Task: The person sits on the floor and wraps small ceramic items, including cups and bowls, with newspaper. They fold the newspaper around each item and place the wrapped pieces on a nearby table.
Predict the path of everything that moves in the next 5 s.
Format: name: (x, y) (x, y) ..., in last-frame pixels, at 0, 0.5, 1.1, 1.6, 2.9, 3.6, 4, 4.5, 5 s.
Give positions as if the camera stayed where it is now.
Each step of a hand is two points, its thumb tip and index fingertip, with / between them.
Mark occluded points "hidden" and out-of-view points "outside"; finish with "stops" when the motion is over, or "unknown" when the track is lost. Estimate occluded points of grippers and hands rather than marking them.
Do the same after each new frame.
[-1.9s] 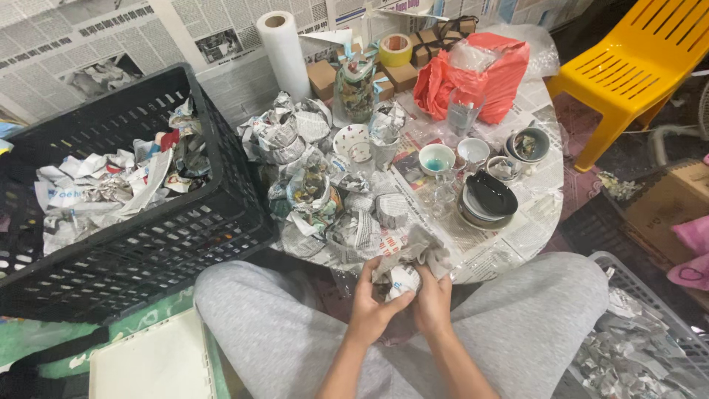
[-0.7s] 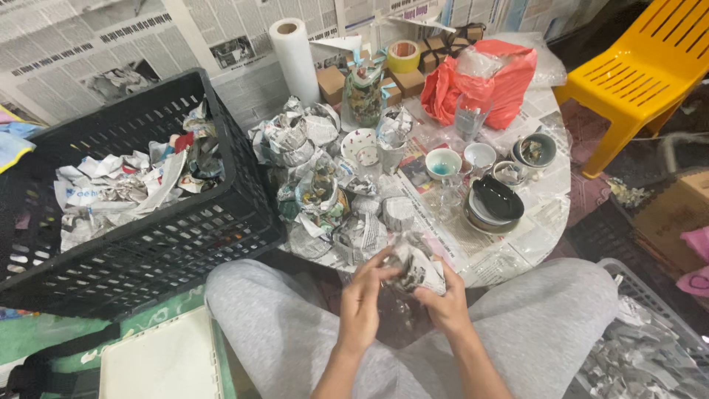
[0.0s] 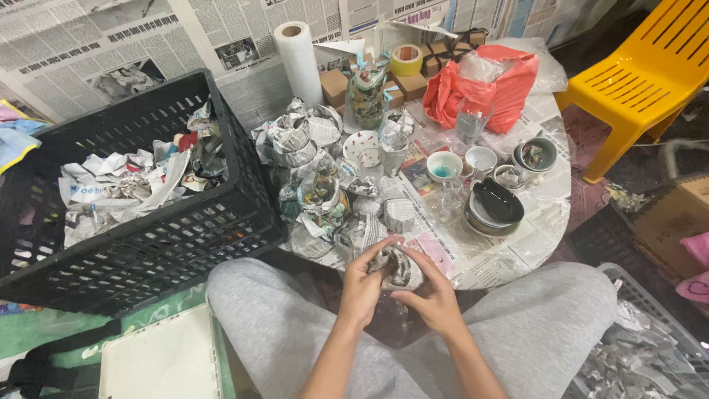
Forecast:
small cup wrapped in newspaper: (398, 268) (403, 287) (395, 286) (386, 295) (391, 298) (386, 277) (380, 268) (390, 254) (413, 196)
left hand: (394, 264)/(396, 235) (392, 279)/(400, 257) (389, 280)/(389, 270) (388, 295)/(396, 278) (394, 287)/(405, 279) (379, 257)/(388, 256) (371, 249)/(374, 258) (391, 248)/(384, 234) (418, 210)/(416, 180)
right hand: (396, 296)/(406, 251) (410, 314)/(409, 266) (392, 311)/(399, 265) (374, 324)/(385, 267) (393, 287)/(390, 273) (393, 279)/(383, 256) (378, 288)/(387, 272) (404, 269)/(399, 270) (438, 197)/(422, 201)

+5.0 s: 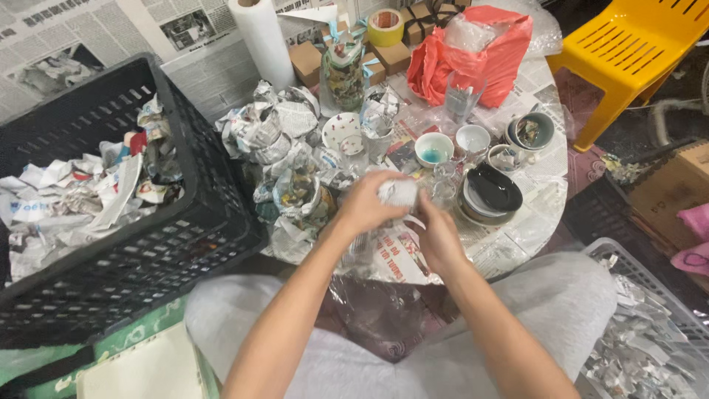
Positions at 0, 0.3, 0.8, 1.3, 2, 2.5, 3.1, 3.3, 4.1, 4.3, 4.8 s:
small cup wrapped in newspaper: (398, 194) (404, 165) hidden hidden (391, 163) (389, 169) stops
crumpled newspaper sheet with blue print: (503, 157) (503, 157) (503, 157) (503, 157) (503, 157) (495, 159) (513, 132) (450, 172) (378, 223) (381, 234) (370, 253)
left hand: (404, 212)/(400, 178) (416, 172)/(411, 140) (396, 168)/(393, 163) (393, 153)/(394, 150) (425, 173)/(428, 157) (468, 253)/(468, 250) (416, 270)/(418, 266) (391, 246)/(397, 226) (358, 254)/(358, 215) (357, 243)/(358, 227) (350, 240)/(354, 238)
right hand: (424, 194)/(407, 198) (405, 205)/(392, 203) (374, 229)/(365, 226) (373, 240)/(366, 234) (440, 222)/(440, 220) (500, 164)/(508, 149) (531, 136)/(534, 129) (485, 176)/(478, 162) (399, 258)/(391, 227) (391, 267)/(387, 235) (383, 257)/(377, 244)

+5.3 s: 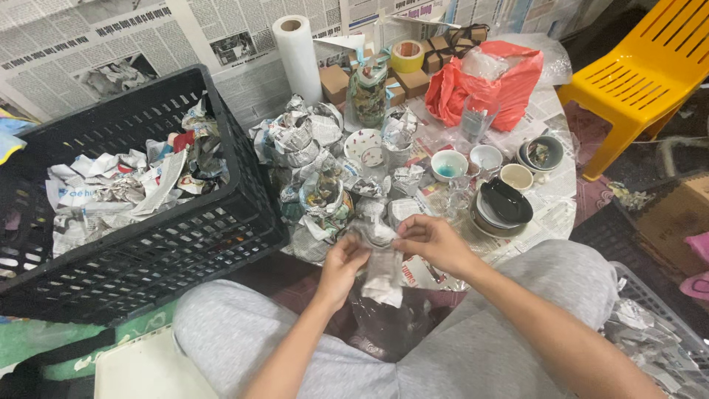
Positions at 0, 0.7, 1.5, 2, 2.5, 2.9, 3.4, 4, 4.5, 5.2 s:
crumpled newspaper sheet with blue print: (380, 250) (381, 238) (378, 245) (377, 236) (373, 228) (372, 229) (387, 237) (399, 243) (398, 260) (401, 256)
small clear glass cup: (454, 207) (454, 207) (454, 207) (454, 207) (454, 207) (454, 207) (454, 207) (454, 207) (455, 210) (411, 226)
left hand: (369, 250)/(366, 239) (360, 238)/(364, 225) (387, 264)/(381, 241) (373, 249)/(374, 244) (340, 231)/(339, 220) (321, 223)/(314, 212) (339, 230)/(333, 232) (386, 263)/(372, 248) (396, 273)/(380, 235) (409, 276)/(392, 230)
right hand: (398, 245)/(399, 237) (406, 230)/(405, 233) (401, 243)/(406, 243) (405, 240)/(404, 240) (427, 220)/(419, 216) (441, 215)/(436, 217) (447, 237)/(441, 224) (458, 237)/(469, 202) (460, 217)/(462, 214) (434, 213)/(423, 214)

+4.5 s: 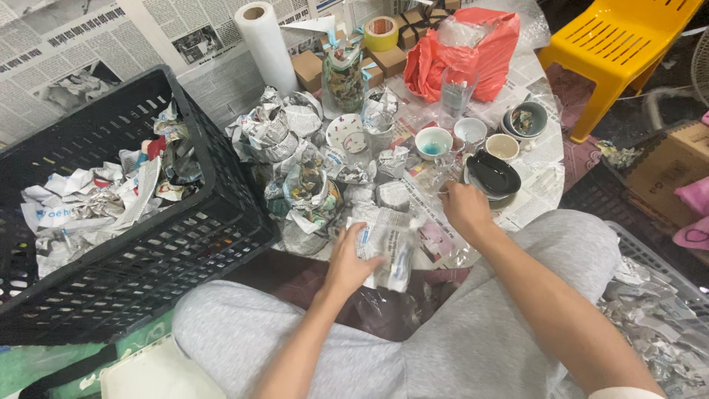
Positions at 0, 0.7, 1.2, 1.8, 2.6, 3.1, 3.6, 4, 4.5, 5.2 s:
crumpled newspaper sheet with blue print: (384, 246) (387, 241) (391, 244) (382, 240) (391, 250) (391, 265) (386, 259) (387, 235) (391, 240) (385, 252)
small clear glass cup: (439, 188) (393, 210) (396, 231) hidden hidden hidden hidden hidden hidden hidden
left hand: (383, 259)/(363, 223) (396, 260)/(376, 216) (380, 260)/(374, 209) (365, 244)/(362, 225) (383, 259)/(375, 217) (378, 267)/(381, 239) (374, 252)/(367, 229) (353, 232)/(351, 226) (360, 237)/(360, 228) (352, 234)/(351, 235)
right hand: (443, 196)/(445, 192) (415, 194)/(405, 197) (403, 220)/(400, 227) (391, 227)/(390, 234) (393, 231)/(387, 234) (400, 232)/(396, 185) (391, 245)/(379, 225) (396, 231)/(390, 213) (398, 229)/(393, 214) (397, 235)/(393, 224)

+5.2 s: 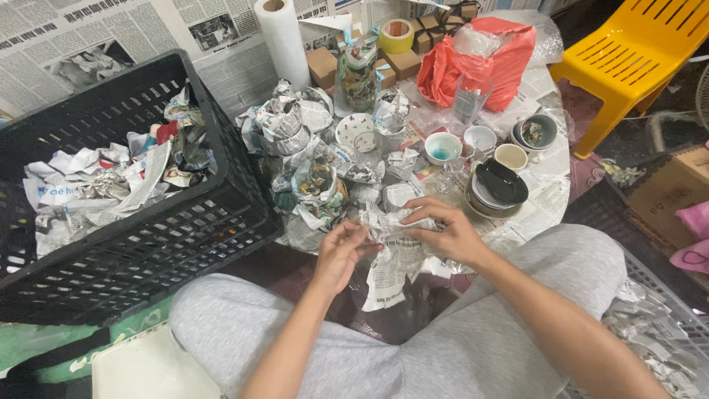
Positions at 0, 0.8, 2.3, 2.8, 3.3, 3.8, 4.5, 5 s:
crumpled newspaper sheet with blue print: (395, 253) (396, 249) (396, 260) (396, 275) (389, 257) (392, 249) (394, 256) (390, 249)
left hand: (363, 233)/(362, 234) (365, 233)/(365, 225) (362, 236)/(372, 235) (368, 252)/(382, 237) (366, 233)/(372, 229) (363, 229)/(365, 225) (381, 259)/(378, 232) (388, 261)/(388, 235)
right hand: (409, 237)/(405, 225) (413, 238)/(412, 230) (422, 258)/(400, 252) (412, 259)/(402, 262) (400, 255)/(390, 218) (404, 232)/(400, 208) (411, 242)/(406, 206) (404, 242)/(394, 221)

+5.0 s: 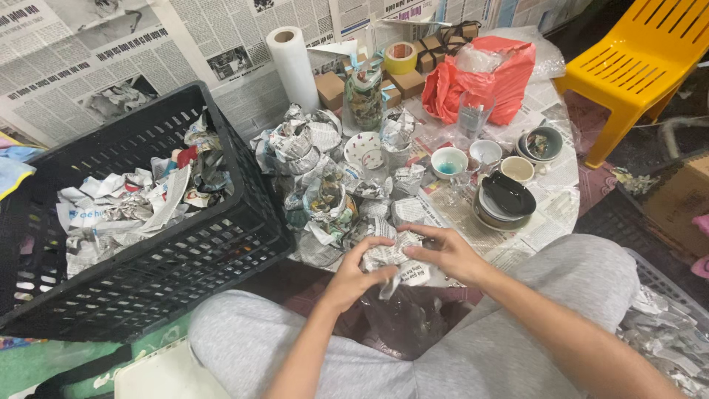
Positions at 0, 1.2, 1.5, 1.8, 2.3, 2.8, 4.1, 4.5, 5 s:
crumpled newspaper sheet with blue print: (397, 260) (387, 274) (387, 271) (385, 286) (389, 275) (388, 267) (385, 276) (393, 288) (391, 277)
left hand: (395, 272)/(393, 247) (401, 272)/(398, 269) (404, 269)/(404, 269) (404, 286)/(405, 277) (414, 295)/(411, 279) (396, 274)/(392, 259) (405, 281)/(405, 272) (401, 299)/(407, 292) (407, 280)/(404, 268)
right hand: (410, 253)/(400, 233) (407, 269)/(385, 236) (403, 257)/(387, 244) (402, 265)/(392, 259) (407, 265)/(398, 252) (416, 265)/(402, 255) (394, 282)/(392, 272) (403, 276)/(398, 268) (393, 275)/(390, 257)

